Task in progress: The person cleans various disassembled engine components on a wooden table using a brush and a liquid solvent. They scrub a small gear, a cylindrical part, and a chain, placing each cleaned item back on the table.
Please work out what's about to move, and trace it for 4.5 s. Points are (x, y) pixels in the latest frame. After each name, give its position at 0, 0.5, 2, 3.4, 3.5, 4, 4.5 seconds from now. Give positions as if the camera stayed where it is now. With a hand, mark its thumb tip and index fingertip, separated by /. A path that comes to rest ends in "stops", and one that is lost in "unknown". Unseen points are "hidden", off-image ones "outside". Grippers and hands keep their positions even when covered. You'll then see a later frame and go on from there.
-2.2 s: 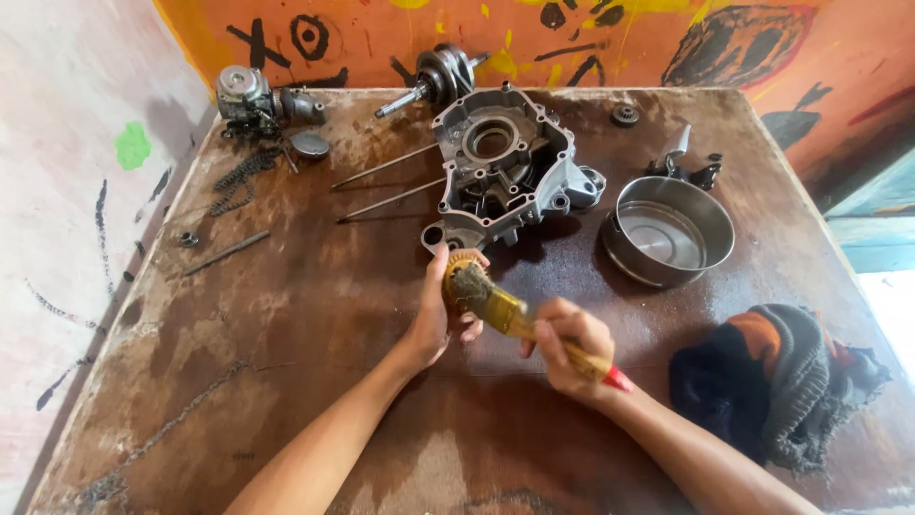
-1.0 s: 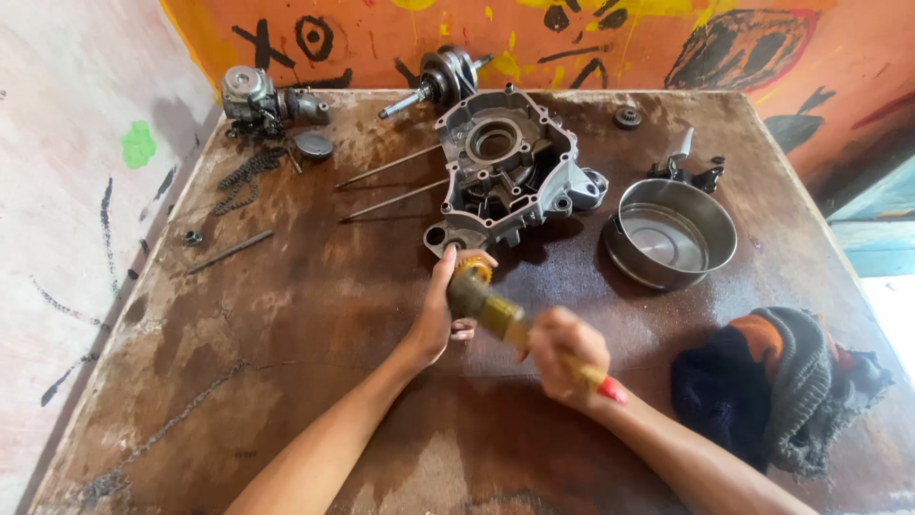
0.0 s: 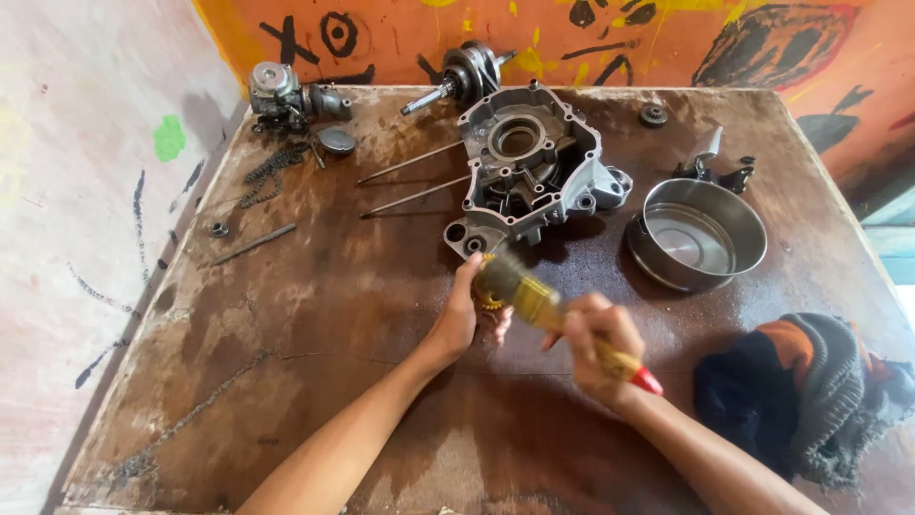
wooden paintbrush with red tip: (566, 323) (563, 318) (565, 313) (560, 320) (551, 332) (550, 336) (541, 349)
left hand: (475, 254)/(506, 304) (461, 247)/(503, 267) (472, 247)/(499, 285) (465, 253)/(500, 275) (463, 253)/(504, 289) (459, 255)/(498, 265) (450, 246)/(498, 280)

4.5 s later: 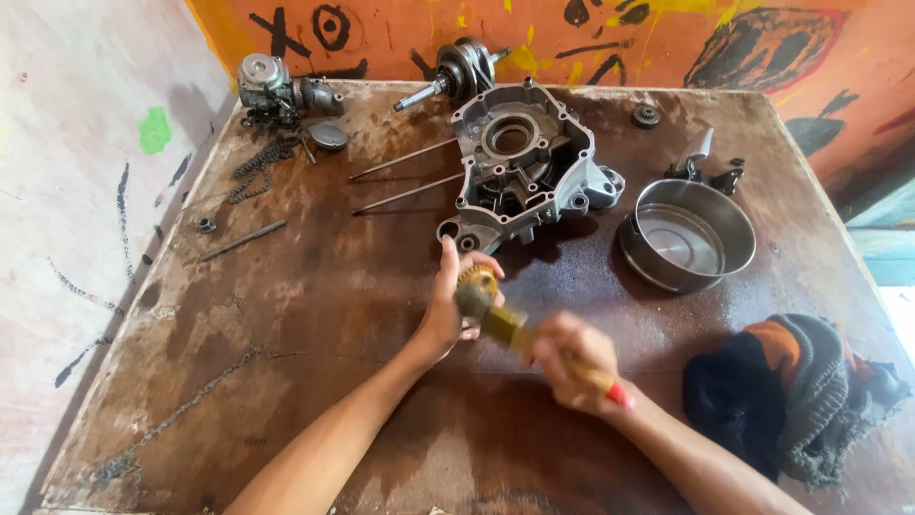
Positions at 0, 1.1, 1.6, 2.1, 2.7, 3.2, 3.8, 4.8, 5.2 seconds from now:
yellow toothed gear: (478, 285) (467, 274) (461, 275) (464, 276) (459, 274) (462, 278) (462, 277) (474, 268) (472, 277)
wooden paintbrush with red tip: (538, 346) (551, 323) (549, 325) (551, 315) (544, 327) (542, 329) (551, 324) (553, 320) (532, 353)
left hand: (446, 243)/(494, 276) (444, 252)/(484, 258) (441, 248)/(478, 257) (444, 247)/(477, 256) (441, 247)/(470, 252) (444, 248)/(471, 251) (439, 251)/(472, 251) (459, 253)/(487, 248) (444, 249)/(491, 252)
right hand: (550, 326)/(565, 329) (545, 331)/(555, 338) (539, 332)/(554, 339) (542, 327)/(544, 330) (553, 311)/(566, 319) (566, 325)/(568, 329) (543, 327)/(555, 334) (547, 333)/(556, 337) (530, 344)/(542, 344)

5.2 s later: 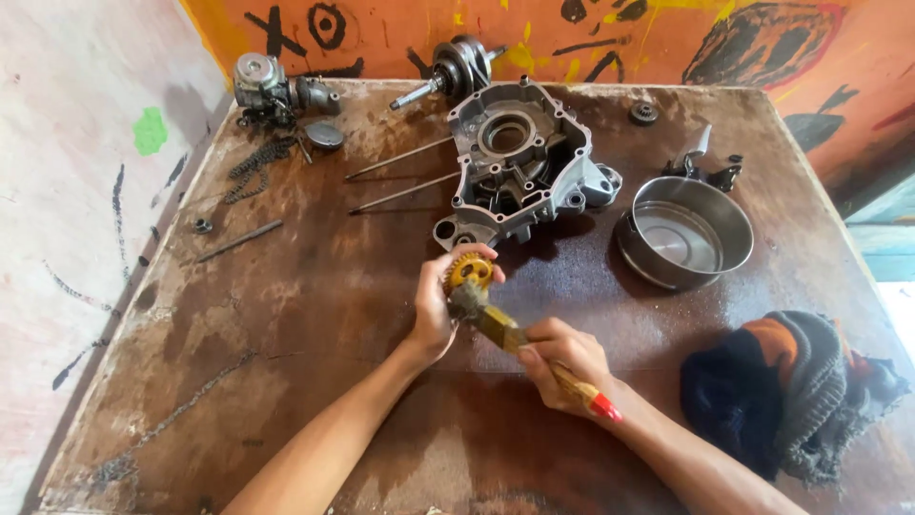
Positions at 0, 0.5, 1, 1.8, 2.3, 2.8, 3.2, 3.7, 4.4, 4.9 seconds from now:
wooden paintbrush with red tip: (529, 351) (534, 348) (532, 349) (539, 325) (546, 324) (546, 314) (536, 334) (561, 307) (554, 315) (547, 320)
left hand: (441, 247)/(488, 250) (441, 246)/(488, 260) (454, 248)/(492, 247) (462, 260)/(471, 258) (426, 243)/(474, 259) (423, 239)/(486, 255) (409, 241)/(479, 276) (463, 254)/(484, 263) (455, 253)/(477, 261) (445, 246)/(487, 280)
right hand: (526, 342)/(538, 342) (533, 345)/(545, 345) (525, 349)/(536, 346) (533, 343)/(541, 341) (539, 330)/(550, 328) (542, 313)/(549, 309) (527, 346)/(540, 356) (556, 316)/(565, 320) (545, 328)/(558, 333) (539, 335)/(554, 336)

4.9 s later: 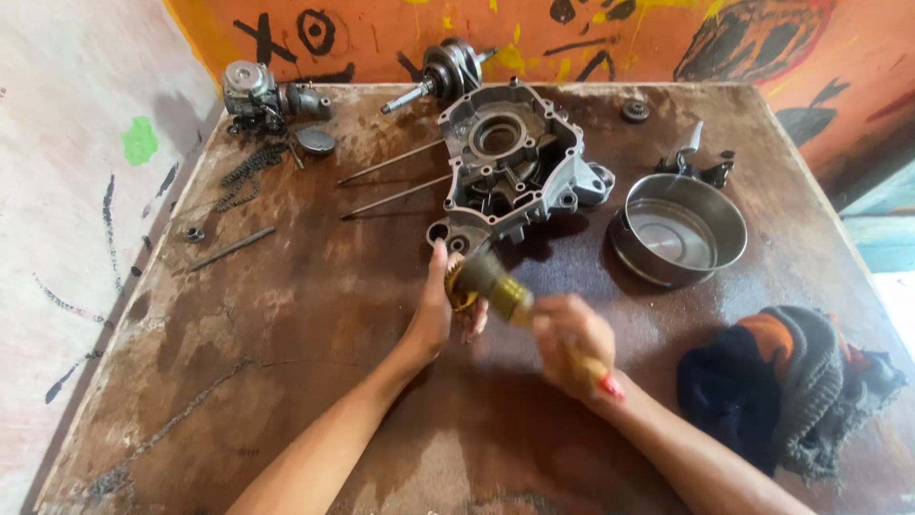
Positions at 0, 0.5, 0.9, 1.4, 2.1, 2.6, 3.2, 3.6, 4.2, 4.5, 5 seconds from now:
yellow toothed gear: (462, 286) (466, 281) (464, 290) (468, 292) hidden hidden hidden hidden (261, 290) stops
wooden paintbrush with red tip: (539, 322) (550, 314) (524, 358) (527, 357) (530, 354) (328, 290) (319, 240) (346, 150) (474, 154) (737, 183) (732, 199)
round grey metal cap: (315, 140) (315, 140) (315, 140) (315, 140) (315, 140) (315, 140) (315, 140) (336, 158) (381, 197) (413, 225) (514, 269)
left hand: (437, 251)/(479, 283) (444, 252)/(485, 269) (440, 255)/(473, 266) (457, 266)/(480, 264) (454, 278)/(466, 264) (313, 282)/(284, 269) (300, 279)/(275, 242) (337, 146)/(327, 120) (331, 109)/(321, 116) (410, 174)/(431, 226) (492, 235)/(529, 261)
right hand: (531, 337)/(546, 337) (537, 328)/(549, 339) (527, 340)/(543, 339) (527, 348)/(538, 347) (528, 340)/(537, 344) (306, 283)/(327, 282) (292, 240)/(309, 240) (325, 132)/(346, 137) (448, 128)/(470, 139) (723, 160)/(735, 182) (732, 171)/(728, 191)

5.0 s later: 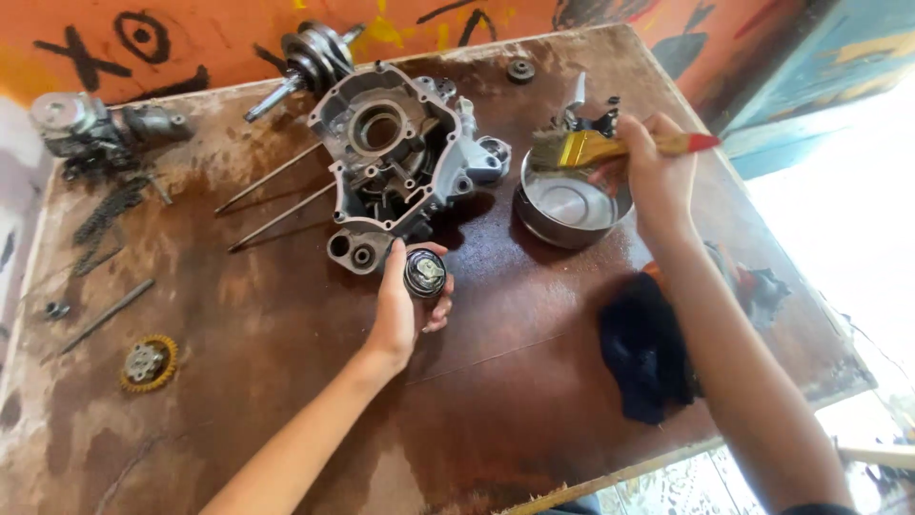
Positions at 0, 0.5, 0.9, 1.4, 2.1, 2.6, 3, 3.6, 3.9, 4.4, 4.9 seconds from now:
wooden paintbrush with red tip: (622, 147) (464, 278) (444, 330) (450, 319) (453, 337) (446, 344) (448, 331) (451, 330) (456, 303) stops
round grey metal cap: (425, 272) (389, 289) (371, 280) (368, 288) (372, 286) (371, 287) (374, 290) (370, 293) (373, 289) (373, 296) (370, 298)
left hand: (393, 241)/(440, 257) (349, 259)/(402, 277) (322, 257)/(379, 247) (311, 267)/(375, 261) (310, 264)/(397, 248) (324, 264)/(385, 258) (310, 268)/(390, 285) (327, 261)/(390, 297) (350, 255)/(387, 278) (310, 264)/(395, 281) (310, 270)/(394, 298)
right hand: (616, 119)/(617, 140) (454, 274)/(459, 283) (457, 291)/(470, 303) (450, 310)/(462, 318) (459, 317)/(477, 321) (452, 332)/(464, 335) (451, 309)/(455, 309) (451, 334)/(457, 328) (451, 316)/(447, 313) (458, 307)/(454, 310) (455, 309)/(450, 308)

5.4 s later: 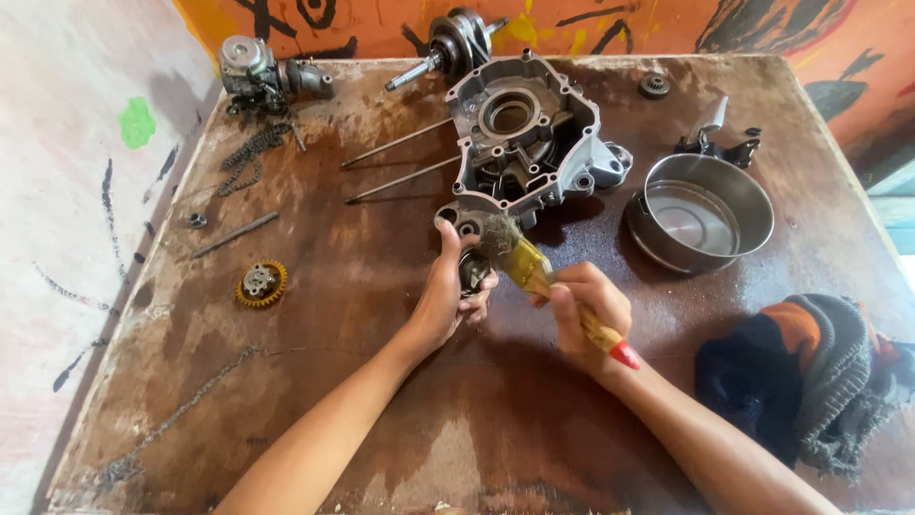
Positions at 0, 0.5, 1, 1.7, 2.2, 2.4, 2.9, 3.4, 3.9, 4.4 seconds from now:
wooden paintbrush with red tip: (556, 295) (550, 297) (555, 292) (550, 309) (552, 290) (537, 315) (547, 302) (556, 299) (553, 287) (556, 278)
round grey metal cap: (472, 272) (469, 268) (468, 270) (475, 267) (475, 258) (471, 264) (465, 260) (470, 262) (466, 254) (466, 254)
left hand: (435, 224)/(487, 240) (432, 228)/(490, 256) (455, 231)/(482, 266) (454, 228)/(471, 241) (459, 235)/(491, 226) (452, 232)/(493, 238) (443, 228)/(483, 251) (452, 230)/(486, 258) (445, 229)/(479, 229) (440, 227)/(479, 228)
right hand: (553, 299)/(559, 298) (549, 308)/(556, 303) (555, 292)/(553, 293) (543, 323)/(556, 327) (544, 297)/(549, 305) (530, 313)/(537, 322) (556, 288)/(554, 295) (555, 314)/(558, 320) (552, 292)/(551, 299) (553, 281)/(549, 295)

